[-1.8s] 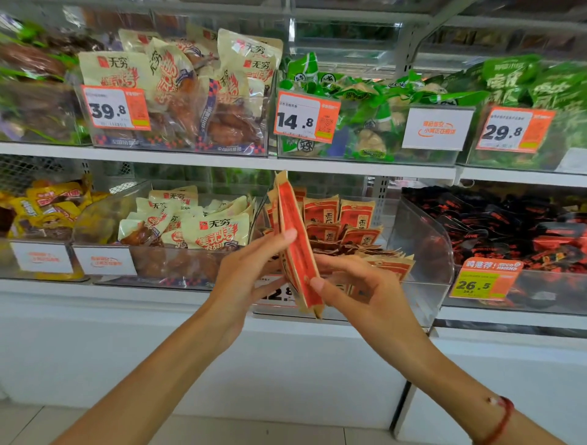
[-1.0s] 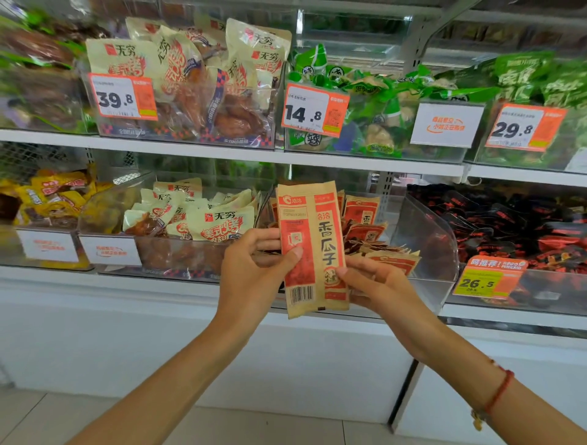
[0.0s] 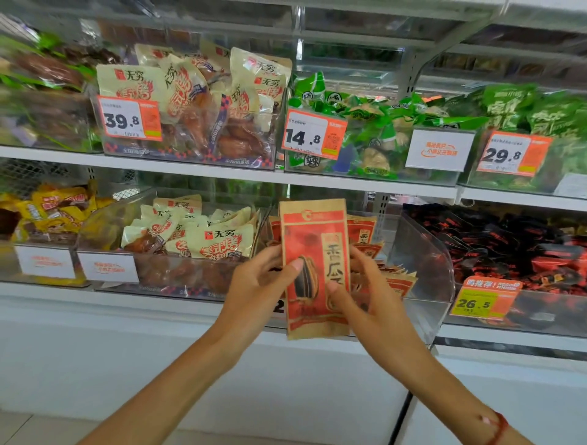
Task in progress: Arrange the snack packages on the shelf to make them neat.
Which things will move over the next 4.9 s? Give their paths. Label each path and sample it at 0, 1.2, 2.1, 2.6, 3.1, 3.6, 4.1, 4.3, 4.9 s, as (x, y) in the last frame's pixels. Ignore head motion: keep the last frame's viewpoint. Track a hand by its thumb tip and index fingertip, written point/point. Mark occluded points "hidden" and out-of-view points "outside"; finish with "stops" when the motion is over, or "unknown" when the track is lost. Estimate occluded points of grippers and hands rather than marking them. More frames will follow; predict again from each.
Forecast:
red and tan sunflower seed packet: (316, 268) (396, 213) (359, 244) (355, 254) (358, 251) (358, 251) hidden hidden hidden
red and tan sunflower seed packet: hidden hidden hidden hidden (358, 239) (369, 220) (324, 288) (323, 293) (324, 304)
left hand: (303, 258)/(308, 246) (309, 269)/(316, 272) (308, 265)/(315, 273) (310, 268)/(313, 272) (308, 269)/(316, 273) (307, 270)/(306, 275) (317, 268)/(312, 242) (315, 283)/(314, 269) (311, 298)/(319, 293)
right hand: (325, 280)/(333, 245) (405, 212)/(406, 202) (362, 234)/(358, 231) (364, 254)/(362, 255) (363, 236)/(361, 232) (388, 199)/(385, 196) (347, 247)/(339, 237) (339, 254)/(334, 250) (347, 273)/(343, 274)

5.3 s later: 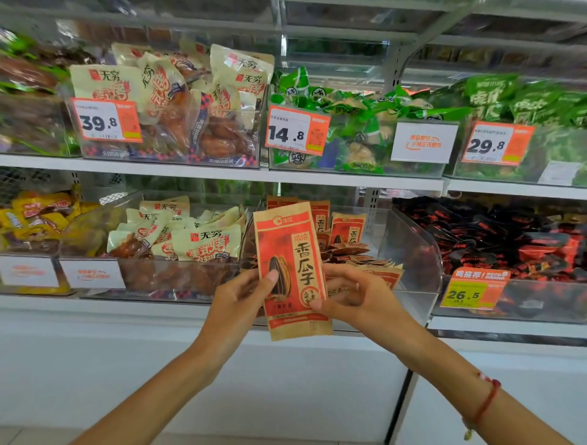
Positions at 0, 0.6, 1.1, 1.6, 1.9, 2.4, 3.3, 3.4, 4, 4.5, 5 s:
red and tan sunflower seed packet: (292, 271) (302, 318) (305, 303) (280, 267) (294, 266) (301, 275) (294, 288) (308, 313) (278, 258) (298, 261) (297, 253)
left hand: (276, 270)/(285, 267) (308, 306)/(312, 285) (314, 291)/(309, 274) (295, 259)/(273, 246) (284, 273)/(287, 259) (297, 281)/(294, 268) (294, 288)/(300, 259) (311, 311)/(316, 274) (289, 256)/(270, 240) (282, 272)/(273, 248) (301, 257)/(298, 242)
right hand: (310, 303)/(309, 267) (316, 281)/(302, 281) (315, 286)/(305, 277) (286, 307)/(291, 275) (322, 280)/(310, 270) (315, 286)/(328, 249) (291, 302)/(290, 276) (311, 273)/(305, 261) (285, 307)/(292, 264) (322, 282)/(318, 261) (317, 281)/(313, 255)

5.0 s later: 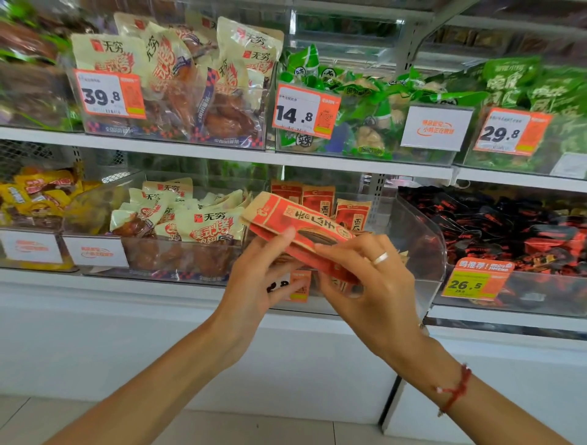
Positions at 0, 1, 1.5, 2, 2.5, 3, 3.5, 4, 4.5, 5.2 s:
red and tan sunflower seed packet: (303, 236) (321, 245) (390, 173) (346, 207) (345, 222) (362, 232) stops
red and tan sunflower seed packet: (352, 216) (352, 216) (352, 216) (352, 216) (352, 216) (352, 216) (346, 209) (349, 212) (359, 169) (306, 281)
left hand: (308, 239)/(304, 224) (309, 258)/(311, 232) (292, 244)/(292, 228) (291, 252)/(301, 253) (292, 251)/(302, 251) (291, 253)/(300, 251) (292, 252)/(301, 249) (293, 253)/(300, 252) (296, 248)/(298, 230) (304, 271)/(304, 261)
right hand: (322, 264)/(320, 238) (360, 229)/(367, 190) (411, 165)/(418, 154) (360, 204)/(357, 196) (352, 222)/(342, 215) (356, 211)/(349, 203) (354, 219)/(355, 201) (366, 200)/(364, 204) (397, 157)/(390, 150) (327, 251)/(320, 251)

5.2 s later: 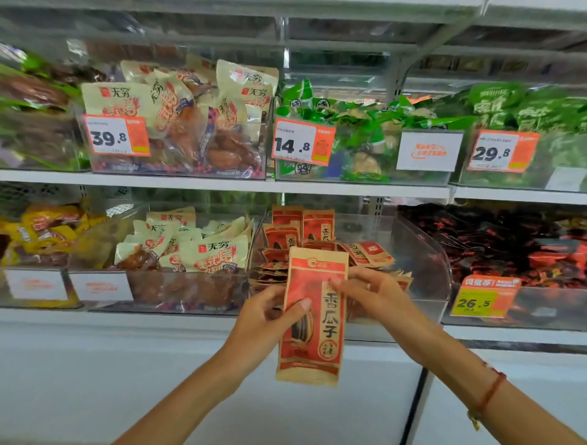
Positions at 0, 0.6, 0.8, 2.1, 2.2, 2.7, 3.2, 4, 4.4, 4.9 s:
red and tan sunflower seed packet: (313, 316) (325, 310) (315, 284) (320, 345) (320, 342) (297, 287) (308, 287) (319, 311) (335, 329) (307, 292)
left hand: (310, 301)/(310, 290) (308, 307)/(315, 301) (296, 285)/(305, 282) (333, 339)/(330, 307) (333, 339)/(329, 303) (314, 284)/(284, 256) (303, 292)/(303, 276) (321, 312)/(326, 291) (342, 331)/(330, 299) (323, 286)/(290, 268)
right hand: (332, 279)/(325, 279) (341, 277)/(333, 276) (335, 301)/(324, 281) (337, 296)/(323, 287) (335, 295)/(322, 288) (300, 322)/(307, 282) (334, 297)/(330, 279) (315, 321)/(310, 291) (348, 281)/(332, 276) (310, 312)/(315, 272)

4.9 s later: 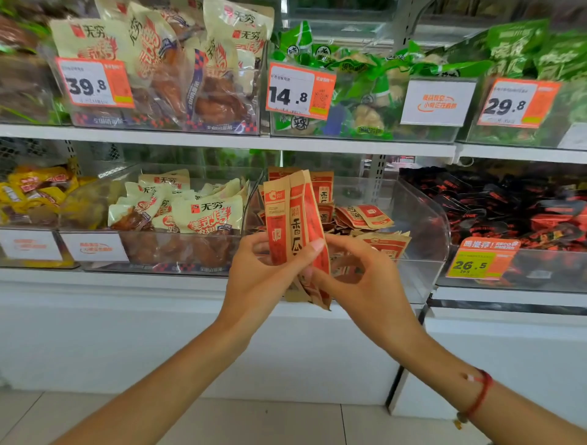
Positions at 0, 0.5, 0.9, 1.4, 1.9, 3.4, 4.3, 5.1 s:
red and tan sunflower seed packet: (296, 239) (309, 237) (333, 203) (294, 225) (326, 253) (358, 204) (358, 194) (350, 196)
left hand: (317, 239)/(284, 224) (302, 236)/(291, 221) (293, 212)/(294, 213) (288, 218)/(293, 212) (317, 250)/(315, 224) (300, 235)/(308, 239) stops
right hand: (303, 266)/(309, 227) (334, 253)/(322, 237) (341, 236)/(353, 204) (320, 247)/(319, 223) (347, 233)/(348, 211) (371, 225)/(357, 206) (396, 200)/(375, 197) (364, 185)/(360, 184)

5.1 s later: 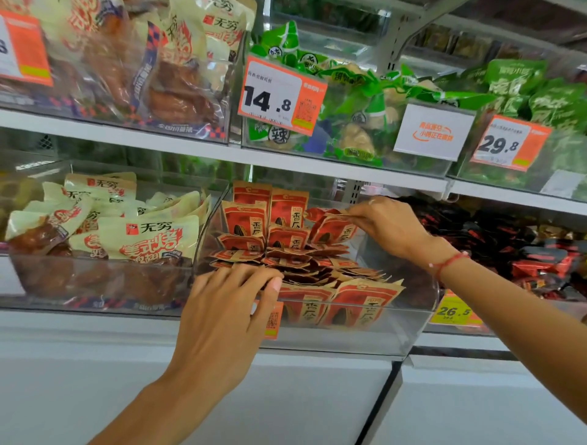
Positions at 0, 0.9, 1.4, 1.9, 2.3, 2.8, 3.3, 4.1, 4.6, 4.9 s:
red and tan sunflower seed packet: (333, 229) (355, 231) (355, 231) (355, 231) (355, 231) (345, 230) (313, 231) (316, 228) (326, 224) (343, 211)
bunch of red sunflower seed packets: (304, 305) (304, 305) (304, 305) (291, 271) (296, 284) (293, 295) stops
bunch of red sunflower seed packets: (361, 304) (361, 304) (362, 316) (340, 277) (349, 298) (360, 303) stops
left hand: (273, 279)/(281, 282) (262, 283)/(265, 277) (293, 302)/(289, 280) (289, 239)/(311, 210) (299, 259)/(305, 243) (291, 226)/(300, 216) (288, 242)/(295, 239) (321, 238)/(321, 212) (314, 229)/(313, 213) (270, 223)/(271, 225)
right hand: (346, 215)/(341, 213) (398, 300)/(373, 283) (365, 301)/(363, 255) (340, 254)/(337, 220) (350, 290)/(331, 279) (365, 245)/(348, 216) (334, 260)/(322, 224) (337, 242)/(328, 233) (366, 243)/(356, 237) (407, 257)/(393, 249)

